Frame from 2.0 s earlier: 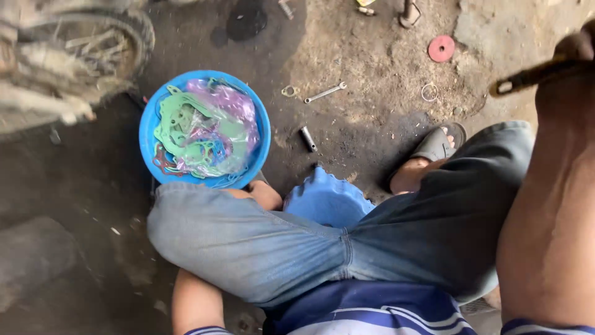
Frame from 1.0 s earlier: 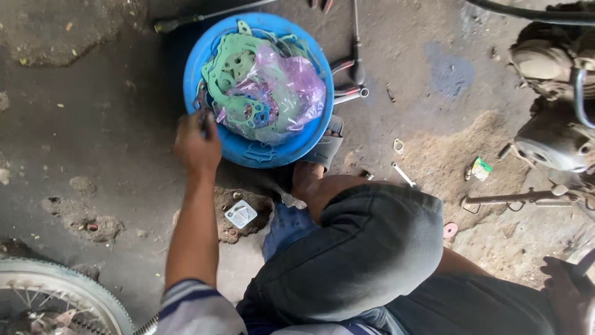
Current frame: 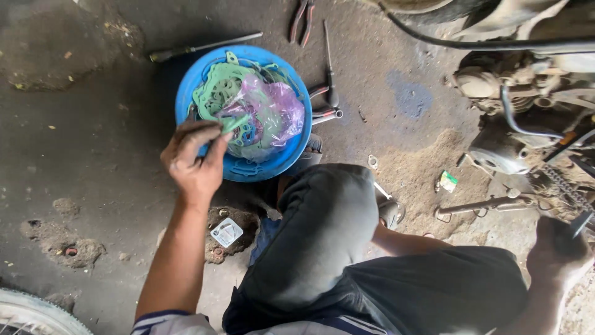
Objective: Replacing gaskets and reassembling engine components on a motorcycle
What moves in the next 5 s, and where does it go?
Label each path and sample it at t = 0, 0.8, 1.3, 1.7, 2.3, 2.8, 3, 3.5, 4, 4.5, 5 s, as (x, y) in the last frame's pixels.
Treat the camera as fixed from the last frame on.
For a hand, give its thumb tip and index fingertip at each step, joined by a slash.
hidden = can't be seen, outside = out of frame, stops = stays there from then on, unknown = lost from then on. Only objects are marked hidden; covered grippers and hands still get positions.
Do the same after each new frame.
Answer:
yellow-handled knife: (575, 231) (424, 295) (442, 318) (433, 306) (414, 268) (349, 250) (381, 235) (419, 178) (361, 143) (395, 102) (424, 68)
small green gasket: (233, 123) (421, 300) (425, 314) (412, 291) (406, 249) (440, 205) (402, 186) (384, 167) (396, 167) stops
small green gasket: (232, 126) (413, 299) (413, 313) (320, 232) hidden hidden hidden hidden hidden hidden hidden
left hand: (232, 134)/(221, 129) outside/(433, 327) (410, 333)/(403, 331) (311, 239)/(308, 240) (370, 273)/(365, 236) (345, 270)/(343, 249) (376, 252)/(371, 246) (422, 191)/(411, 180) (364, 155)/(358, 146) (429, 72)/(424, 64) (439, 63)/(430, 58)
right hand: (545, 215)/(546, 234) (408, 283)/(403, 258) (429, 306)/(425, 297) (424, 288)/(422, 290) (417, 247)/(413, 245) (444, 205)/(441, 206) (406, 186)/(403, 185) (392, 167)/(386, 171) (520, 107)/(526, 88) (464, 99)/(463, 96) (470, 100)/(470, 97)

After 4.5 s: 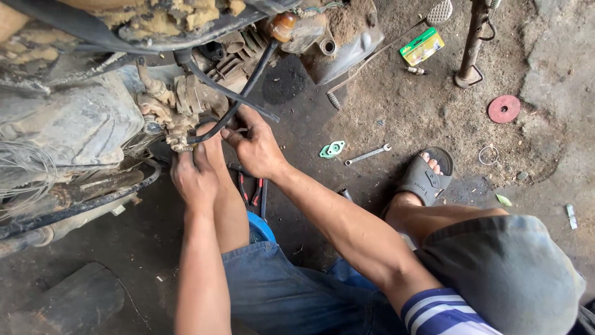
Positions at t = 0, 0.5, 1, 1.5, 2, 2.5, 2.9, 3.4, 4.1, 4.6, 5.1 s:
yellow-handled knife: (219, 187) (209, 128) (212, 124) (212, 143) (262, 211) (309, 164) (339, 188) (343, 199) (344, 203) (343, 199) (290, 223)
left hand: (199, 146)/(195, 143) (206, 113)/(204, 115) (214, 119)/(213, 120) (209, 149)/(209, 148) (268, 227)/(260, 211) (207, 124)/(204, 124) (217, 108)/(216, 113) (234, 101)/(225, 104) (233, 107)/(213, 105) (218, 112)/(191, 106) (222, 227)/(232, 229)
right hand: (223, 131)/(228, 119) (223, 128)/(223, 123) (229, 129)/(225, 122) (230, 132)/(227, 123) (237, 103)/(228, 88) (305, 116)/(294, 123) (326, 160)/(322, 166) (325, 175)/(325, 180) (327, 177)/(328, 181) (327, 174)/(327, 180) (259, 209)/(256, 204)

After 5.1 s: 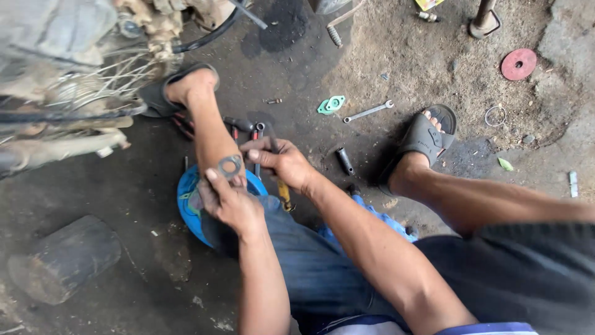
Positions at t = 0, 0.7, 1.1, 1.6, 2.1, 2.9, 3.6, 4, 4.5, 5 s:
yellow-handled knife: (280, 172) (332, 220) (344, 229) (340, 215) (334, 209) (343, 214) (342, 214) (344, 218) (336, 209) (339, 209)
gray oval flange spacer: (230, 167) (289, 224) (295, 226) (294, 219) (295, 215) (298, 210) (311, 204) (311, 207) (301, 206) (294, 209)
thin dark old gasket: (230, 167) (289, 224) (295, 226) (294, 219) (295, 215) (298, 210) (311, 204) (311, 207) (302, 204) (299, 210)
left hand: (208, 171)/(219, 174) (277, 239)/(270, 250) (273, 222)/(267, 237) (274, 216)/(268, 229) (285, 219)/(277, 231) (284, 216)/(274, 212) (303, 226)/(301, 219) (304, 227)/(301, 218) (305, 226)/(290, 225) (295, 221)/(271, 221)
right hand: (247, 155)/(245, 151) (298, 214)/(294, 215) (319, 224)/(299, 220) (297, 226)/(291, 204) (297, 217)/(292, 200) (313, 202)/(303, 201) (311, 199)/(304, 183) (309, 209)/(299, 190) (302, 196)/(303, 164) (302, 226)/(294, 206)

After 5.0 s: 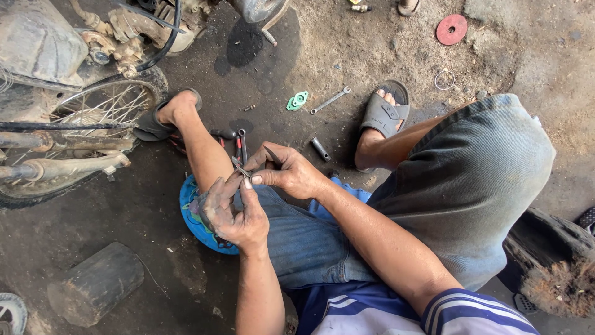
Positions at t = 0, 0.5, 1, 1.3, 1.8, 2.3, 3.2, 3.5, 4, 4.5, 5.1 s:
yellow-handled knife: (281, 166) (289, 156) (296, 146) (297, 147) (298, 149) (293, 152) (296, 151) (296, 148) (297, 149) (315, 158) (258, 141)
gray oval flange spacer: (240, 169) (237, 170) (235, 172) (236, 171) (222, 175) (243, 155) (255, 158) (257, 156) (259, 155) (258, 137) (271, 104)
thin dark old gasket: (244, 169) (248, 154) (255, 148) (255, 149) (258, 144) (253, 152) (254, 158) (257, 156) (260, 155) (259, 138) (272, 112)
left hand: (244, 180)/(219, 179) (238, 184)/(210, 186) (225, 188)/(222, 183) (233, 183)/(214, 181) (220, 186)/(207, 179) (240, 159)/(235, 162) (250, 169)/(243, 160) (248, 162)/(244, 165) (251, 165)/(249, 168) (253, 145)/(254, 146) (265, 150)/(252, 130)
right hand: (247, 181)/(242, 169) (259, 148)/(258, 150) (269, 139)/(269, 144) (270, 139)/(270, 145) (272, 135)/(270, 141) (261, 143)/(261, 146) (263, 149)/(262, 140) (263, 147)/(262, 138) (265, 145)/(265, 136) (310, 110)/(309, 114) (251, 101)/(241, 110)

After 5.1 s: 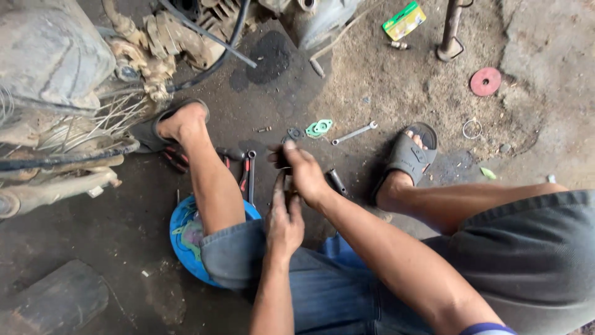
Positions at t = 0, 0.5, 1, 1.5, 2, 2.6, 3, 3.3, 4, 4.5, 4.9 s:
yellow-handled knife: (289, 184) (187, 130) (179, 99) (186, 84) (186, 73) (190, 75) (186, 76) (192, 75) (188, 72) (187, 85) (185, 83)
left hand: (296, 195)/(281, 170) (194, 136)/(184, 132) (184, 100)/(176, 100) (189, 73)/(180, 72) (191, 81)/(188, 86) (196, 80)/(190, 75) (190, 81)/(182, 78) (198, 91)/(192, 90) (193, 91)/(186, 81) (194, 103)/(192, 96) (193, 102)/(189, 98)
right hand: (287, 141)/(272, 147) (207, 92)/(213, 67) (209, 105)/(201, 90) (222, 68)/(202, 44) (224, 68)/(201, 43) (216, 57)/(185, 28) (234, 65)/(192, 20) (218, 51)/(194, 25) (231, 60)/(184, 17) (227, 61)/(170, 15) (227, 59)/(177, 15)

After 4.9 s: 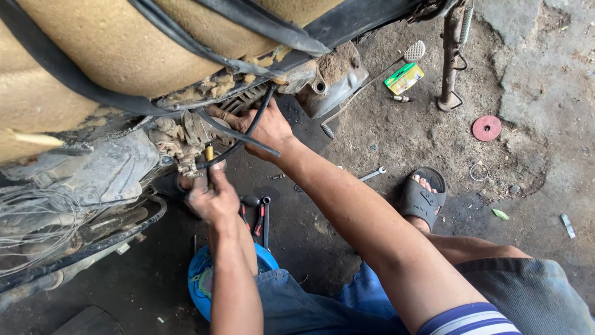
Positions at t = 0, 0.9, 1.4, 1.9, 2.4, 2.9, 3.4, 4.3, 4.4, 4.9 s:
yellow-handled knife: (209, 149) (215, 149) (210, 145) (211, 147) (208, 148) (208, 152) (209, 157) (210, 145) (210, 145) (265, 211)
left hand: (217, 166)/(213, 162) (221, 158)/(216, 153) (215, 160)/(210, 156) (211, 161)/(207, 158) (211, 164)/(217, 161) (211, 163)/(210, 162) (212, 168)/(211, 171) (213, 159)/(207, 157) (212, 157)/(202, 157) (270, 224)/(281, 216)
right hand: (248, 130)/(206, 99) (252, 134)/(208, 101) (238, 126)/(206, 99) (242, 127)/(207, 101) (249, 127)/(208, 100) (246, 127)/(214, 108) (240, 125)/(237, 130) (231, 121)/(225, 114) (220, 115)/(216, 108) (256, 139)/(247, 113)

